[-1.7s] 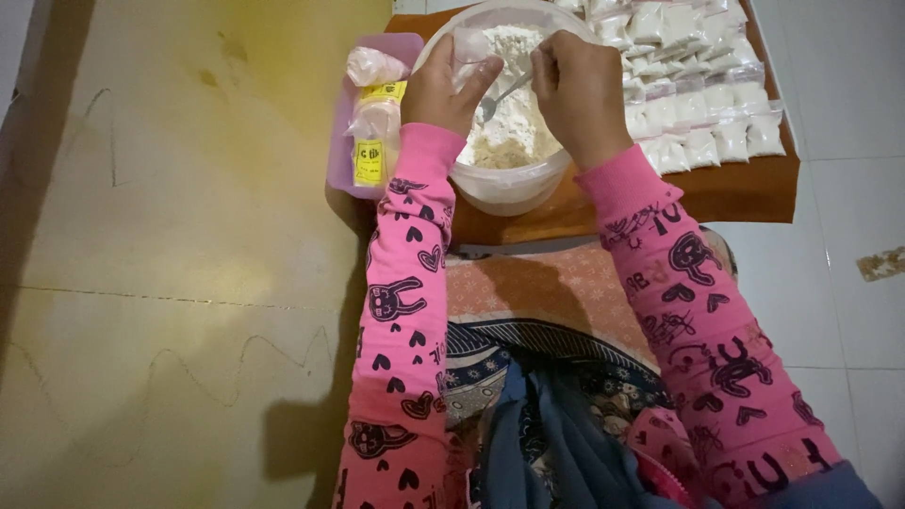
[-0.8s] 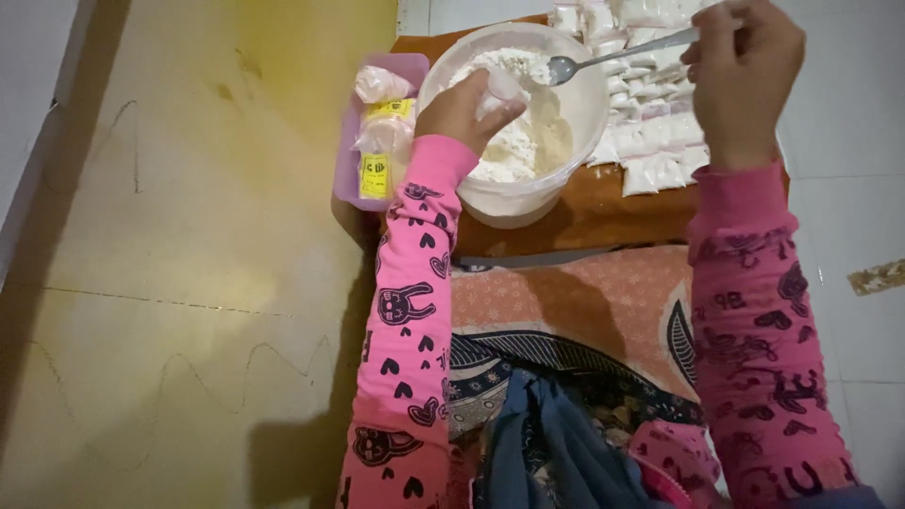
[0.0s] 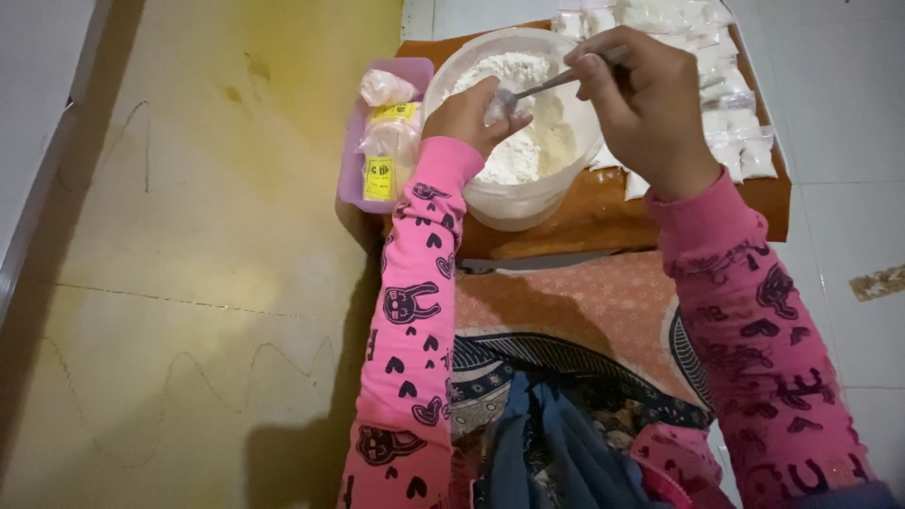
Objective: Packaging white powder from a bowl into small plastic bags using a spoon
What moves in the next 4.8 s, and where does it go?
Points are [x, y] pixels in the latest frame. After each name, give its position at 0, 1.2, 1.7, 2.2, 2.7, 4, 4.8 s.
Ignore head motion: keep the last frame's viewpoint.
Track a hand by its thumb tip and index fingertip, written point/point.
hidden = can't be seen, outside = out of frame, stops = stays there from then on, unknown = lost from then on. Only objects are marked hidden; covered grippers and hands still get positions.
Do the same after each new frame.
long metal spoon: [557, 81] [546, 104] [539, 106] [537, 105] [573, 87] [619, 34] [540, 105]
small clear plastic zip bag: [498, 107] [484, 74] [484, 73] [485, 74] [496, 87] [495, 88] [492, 81]
left hand: [531, 118]/[497, 114] [500, 85]/[465, 61] [510, 81]/[486, 78] [508, 84]/[478, 64] [515, 96]/[481, 66] [512, 94]/[492, 96] [516, 95]/[487, 81]
right hand: [579, 60]/[574, 58] [561, 72]/[561, 83] [551, 84]/[559, 86] [555, 82]/[561, 85] [601, 63]/[598, 68] [666, 5]/[669, 21] [554, 78]/[561, 86]

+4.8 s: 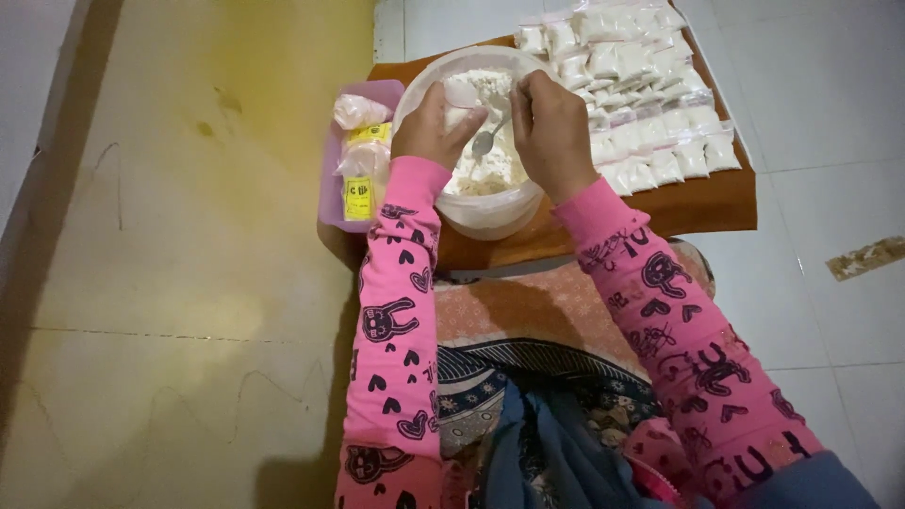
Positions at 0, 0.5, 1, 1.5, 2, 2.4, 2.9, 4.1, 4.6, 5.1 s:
left hand: [482, 113]/[454, 102] [481, 113]/[455, 107] [482, 113]/[453, 108] [482, 113]/[454, 110] [481, 114]/[456, 103] [482, 113]/[456, 108] [482, 112]/[455, 112] [468, 101]/[444, 105] [470, 101]/[447, 106] [475, 109]/[450, 109]
right hand: [514, 96]/[521, 103] [513, 97]/[518, 103] [508, 99]/[516, 109] [508, 99]/[515, 110] [508, 99]/[515, 108] [509, 100]/[517, 110] [510, 100]/[518, 109] [523, 98]/[525, 106] [522, 93]/[526, 100] [535, 88]/[534, 92]

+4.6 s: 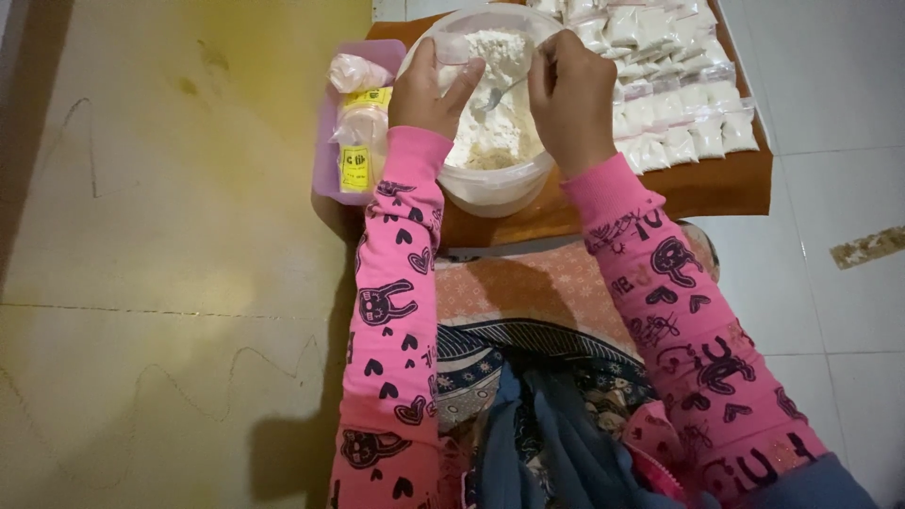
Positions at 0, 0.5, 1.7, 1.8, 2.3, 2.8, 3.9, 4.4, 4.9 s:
long metal spoon: [518, 82] [523, 69] [637, 18] [635, 17] [631, 19] [579, 44] [524, 74] [509, 101] [501, 112]
small clear plastic zip bag: [451, 58] [456, 67] [482, 85] [482, 86] [484, 88] [483, 89] [460, 59] stops
left hand: [479, 62]/[453, 68] [484, 72]/[456, 72] [504, 103]/[475, 96] [504, 104]/[478, 92] [503, 111]/[476, 100] [504, 112]/[476, 95] [479, 62]/[450, 45] [483, 67]/[452, 56] [487, 68]/[460, 63]
right hand: [537, 55]/[541, 63] [552, 49]/[551, 54] outside outside outside outside/[624, 6] [559, 26]/[553, 42] [523, 59]/[529, 72] [515, 67]/[522, 90]

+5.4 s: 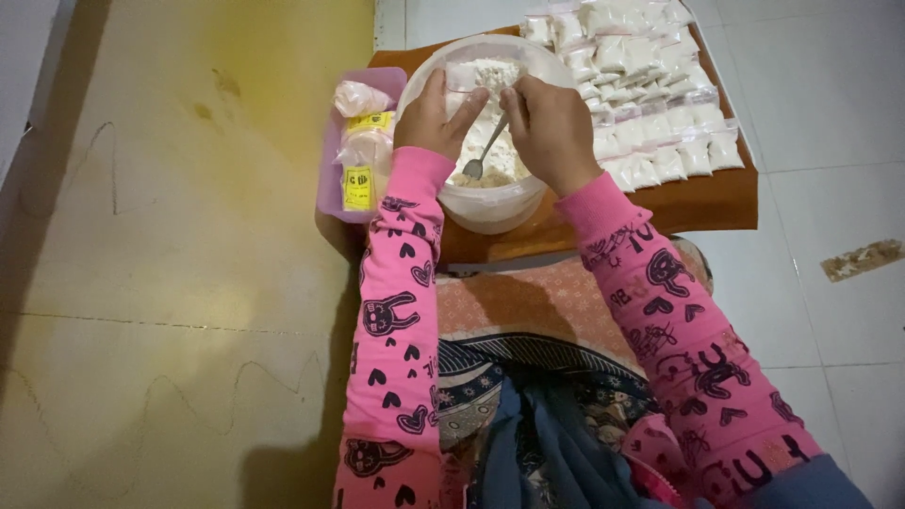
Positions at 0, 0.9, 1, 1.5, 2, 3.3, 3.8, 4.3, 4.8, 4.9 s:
long metal spoon: [496, 133] [612, 51] [615, 37] [523, 79] [532, 79] [507, 126] [507, 120] stops
small clear plastic zip bag: [460, 86] [474, 95] [478, 98] [473, 97] [459, 81] [453, 89] [454, 93] [459, 95] [454, 91] [452, 89]
left hand: [483, 92]/[457, 90] [496, 108]/[458, 80] [499, 115]/[465, 83] [498, 106]/[486, 91] [470, 82]/[463, 67] [477, 93]/[459, 74] [485, 101]/[464, 85] [489, 105]/[459, 109] [479, 96]/[455, 103] [479, 93]/[456, 99]
right hand: [508, 92]/[516, 113] outside/[666, 8] outside/[682, 25] [544, 62]/[545, 72] [556, 41]/[551, 60] [514, 84]/[524, 102] [523, 76]/[526, 92] stops

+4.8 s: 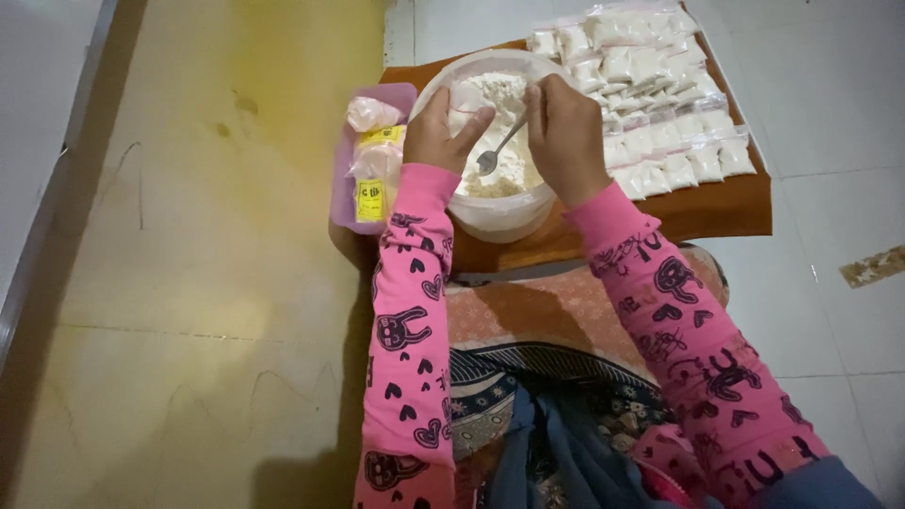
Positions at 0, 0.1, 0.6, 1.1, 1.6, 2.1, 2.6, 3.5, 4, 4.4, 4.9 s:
long metal spoon: [513, 131] [512, 132] [553, 94] [556, 58] [552, 55] [517, 112] [520, 120] [505, 124] [501, 124] [545, 92] [555, 58]
left hand: [489, 109]/[464, 116] [488, 107]/[465, 112] [490, 108]/[467, 109] [501, 122]/[476, 115] [486, 106]/[468, 100] [475, 99]/[452, 85] [484, 106]/[457, 102] [490, 108]/[463, 106] [489, 109]/[462, 102] [492, 113]/[461, 97] [498, 124]/[466, 126]
right hand: [529, 88]/[533, 107] [531, 88]/[532, 105] [604, 40]/[589, 58] outside/[608, 18] [605, 17]/[596, 36] [557, 64]/[553, 81] [539, 84]/[541, 94] [523, 94]/[528, 102] [526, 90]/[525, 100] [586, 54]/[573, 66] outside/[603, 27]

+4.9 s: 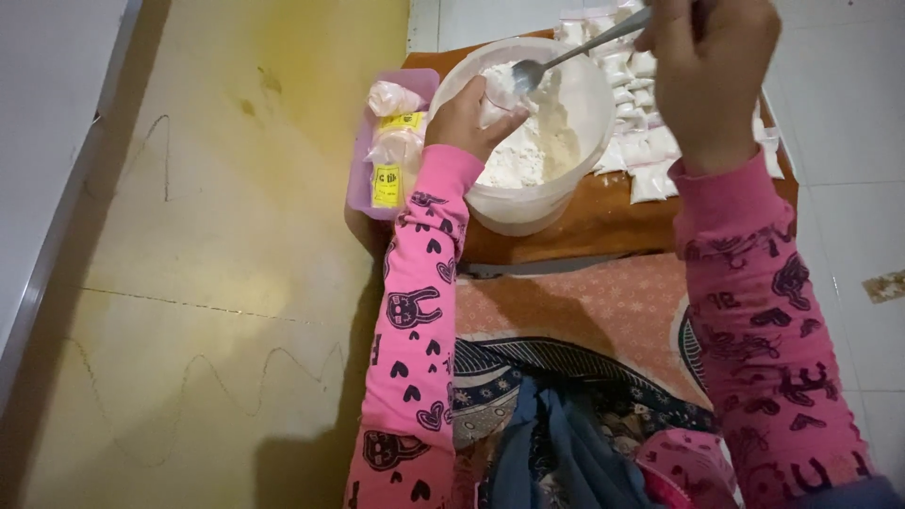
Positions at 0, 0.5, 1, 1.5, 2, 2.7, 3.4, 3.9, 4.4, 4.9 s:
long metal spoon: [591, 44] [583, 50] [541, 74] [548, 87] [533, 95] [539, 90] [650, 11] [582, 36] [595, 4] [542, 61]
small clear plastic zip bag: [502, 99] [494, 92] [485, 72] [498, 76] [493, 66] [491, 85] [501, 91] [508, 95] [496, 82] [502, 79]
left hand: [524, 111]/[490, 112] [519, 97]/[492, 105] [498, 71]/[502, 70] [534, 77]/[501, 78] [515, 61]/[511, 84] [520, 91]/[495, 100] [524, 102]/[489, 104] [527, 111]/[492, 107] [513, 83]/[504, 91] [519, 80]/[505, 81]
right hand: outside/[644, 13] [633, 28]/[620, 36] [559, 43]/[565, 63] [559, 58]/[565, 76] [545, 82]/[548, 88] [561, 55]/[561, 75] outside outside/[623, 8] outside/[642, 11] [558, 32]/[558, 46]

